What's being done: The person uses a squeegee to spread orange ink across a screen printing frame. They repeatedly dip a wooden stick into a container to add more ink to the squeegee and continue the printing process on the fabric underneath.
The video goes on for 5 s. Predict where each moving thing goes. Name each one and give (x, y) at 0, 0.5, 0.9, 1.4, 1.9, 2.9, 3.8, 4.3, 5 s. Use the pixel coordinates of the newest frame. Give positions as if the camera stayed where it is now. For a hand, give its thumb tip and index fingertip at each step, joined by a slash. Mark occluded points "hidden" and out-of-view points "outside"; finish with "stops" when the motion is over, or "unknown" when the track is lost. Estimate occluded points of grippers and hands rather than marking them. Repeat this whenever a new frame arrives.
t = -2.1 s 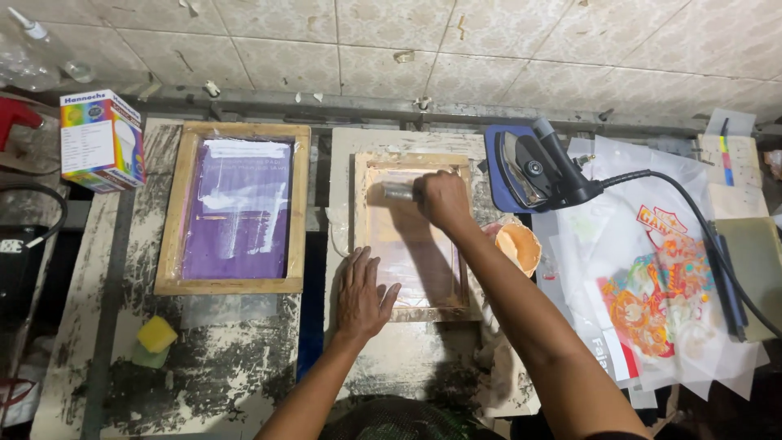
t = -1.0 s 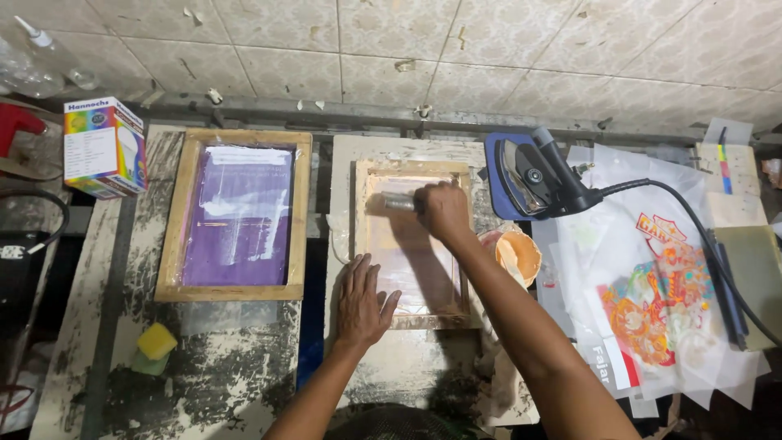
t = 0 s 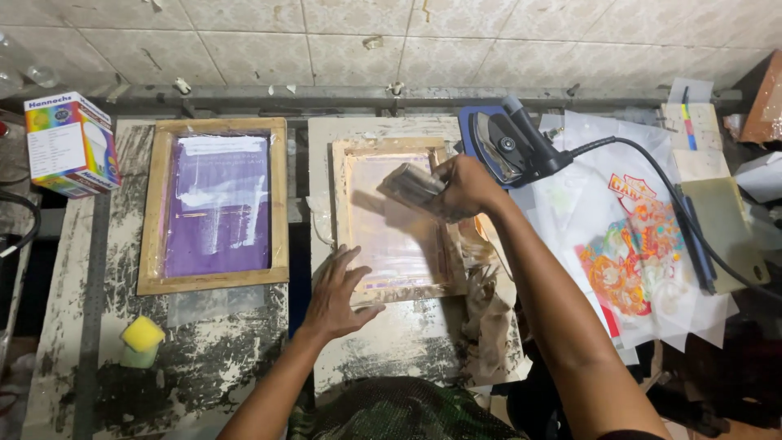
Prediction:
squeegee: (413, 191) (455, 156) (476, 127) (411, 175) (384, 195) (383, 186) (392, 203) (389, 193) (384, 188)
wooden screen frame with orange ink: (396, 220) (401, 217) (410, 197) (395, 223) (392, 218) (392, 214) (394, 214) (397, 212) (388, 211)
left hand: (383, 304)/(369, 272) (373, 294)/(357, 279) (373, 239)/(355, 232) (369, 309)/(356, 296) (374, 268)/(363, 261) (374, 252)/(363, 248) stops
right hand: (432, 210)/(432, 198) (467, 175)/(470, 164) (484, 145)/(479, 120) (415, 194)/(428, 187) (391, 204)/(389, 200) (391, 197)/(396, 197) (411, 209)/(408, 204) (409, 200)/(407, 198) (397, 194)/(398, 194)

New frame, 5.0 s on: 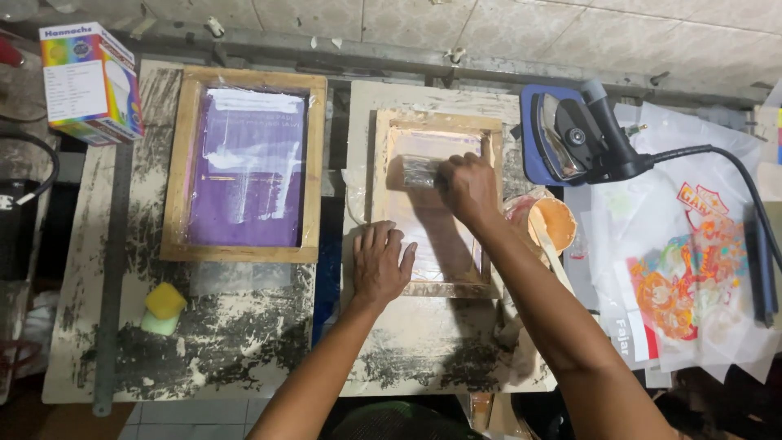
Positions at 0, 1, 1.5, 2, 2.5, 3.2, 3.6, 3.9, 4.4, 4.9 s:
squeegee: (429, 172) (431, 203) (432, 193) (425, 195) (445, 203) (585, 134) (538, 144) (468, 146) (443, 142) (439, 155)
wooden screen frame with orange ink: (435, 203) (441, 201) (443, 204) (443, 203) (447, 209) (466, 202) (464, 208) (448, 213) (445, 209) (443, 206)
left hand: (416, 244)/(400, 240) (416, 242)/(403, 239) (418, 243)/(404, 241) (410, 242)/(404, 242) (424, 293)/(406, 268) (415, 271)/(412, 251) (423, 293)/(414, 272) (418, 307)/(409, 290) (429, 258)/(411, 238) (424, 255)/(407, 239)
right hand: (443, 181)/(445, 182) (451, 214)/(456, 209) (449, 205)/(451, 199) (441, 212)/(444, 204) (463, 226)/(470, 220) (579, 162)/(588, 131) (548, 168)/(551, 143) (482, 166)/(482, 155) (462, 154)/(462, 145) (464, 159)/(459, 158)

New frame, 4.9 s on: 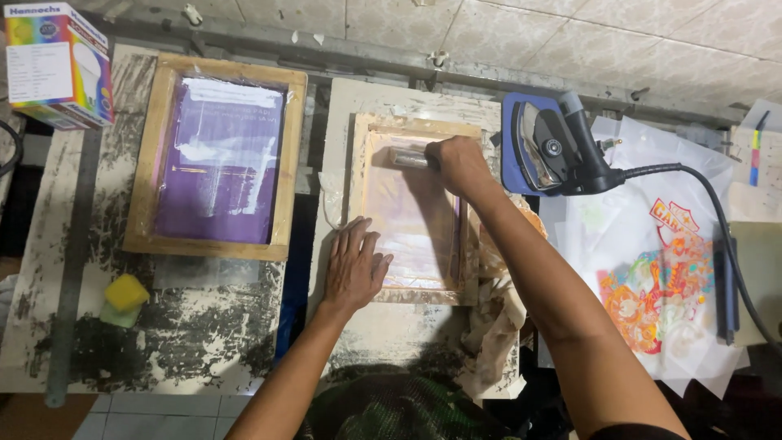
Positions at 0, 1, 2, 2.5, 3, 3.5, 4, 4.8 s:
squeegee: (415, 158) (397, 219) (407, 185) (408, 160) (407, 179) (409, 162) (411, 196) (405, 192)
left hand: (391, 257)/(377, 240) (365, 253)/(357, 253) (372, 252)/(361, 251) (376, 252)/(363, 253) stops
right hand: (440, 163)/(436, 162) (414, 246)/(415, 236) (410, 192)/(408, 187) (424, 173)/(425, 171) (416, 190)/(417, 190) (419, 171)/(423, 174) (433, 209)/(435, 207) (419, 209)/(424, 209)

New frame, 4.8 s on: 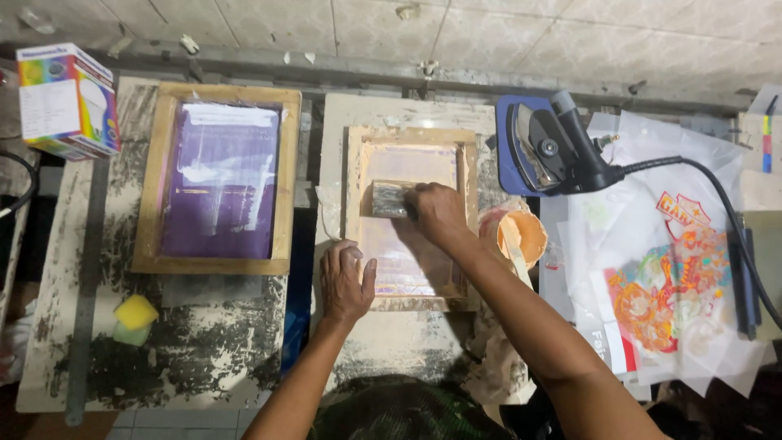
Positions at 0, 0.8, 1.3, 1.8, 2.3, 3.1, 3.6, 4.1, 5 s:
squeegee: (400, 200) (407, 187) (401, 225) (400, 211) (398, 217) (544, 108) (480, 145) (418, 168) (396, 173)
wooden screen frame with orange ink: (411, 218) (410, 218) (410, 220) (410, 220) (410, 218) (430, 219) (415, 227) (408, 230) (407, 224)
left hand: (372, 260)/(360, 261) (375, 260)/(362, 259) (374, 261)/(360, 262) (386, 287)/(367, 273) (378, 311)/(370, 296) (380, 269)/(372, 246) (375, 312)/(365, 294) (387, 325)/(371, 290) (367, 259)/(365, 251)
right hand: (414, 216)/(419, 216) (426, 201)/(428, 199) (424, 233)/(422, 230) (422, 221)/(422, 218) (414, 233)/(416, 230) (539, 134)/(556, 127) (486, 169)/(492, 158) (428, 197)/(431, 188) (405, 182)/(414, 187)

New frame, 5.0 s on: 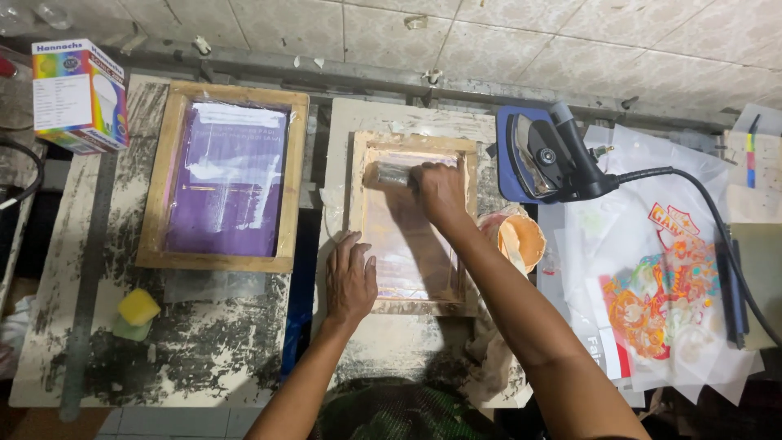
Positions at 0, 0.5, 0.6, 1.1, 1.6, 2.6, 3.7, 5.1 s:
squeegee: (401, 175) (404, 188) (406, 199) (400, 187) (405, 196) (406, 198) (405, 182) (423, 233)
left hand: (372, 257)/(370, 249) (372, 256)/(367, 248) (373, 256)/(368, 249) (373, 254)/(371, 247) (374, 256)/(370, 250) (375, 256)/(371, 249) (378, 257)/(372, 249) (384, 308)/(370, 286)
right hand: (410, 184)/(418, 190) (416, 200)/(423, 204) (411, 214)/(415, 215) (413, 196)/(417, 196) (410, 209)/(414, 210) (417, 212)/(419, 212) (417, 193)/(423, 194) (447, 254)/(447, 250)

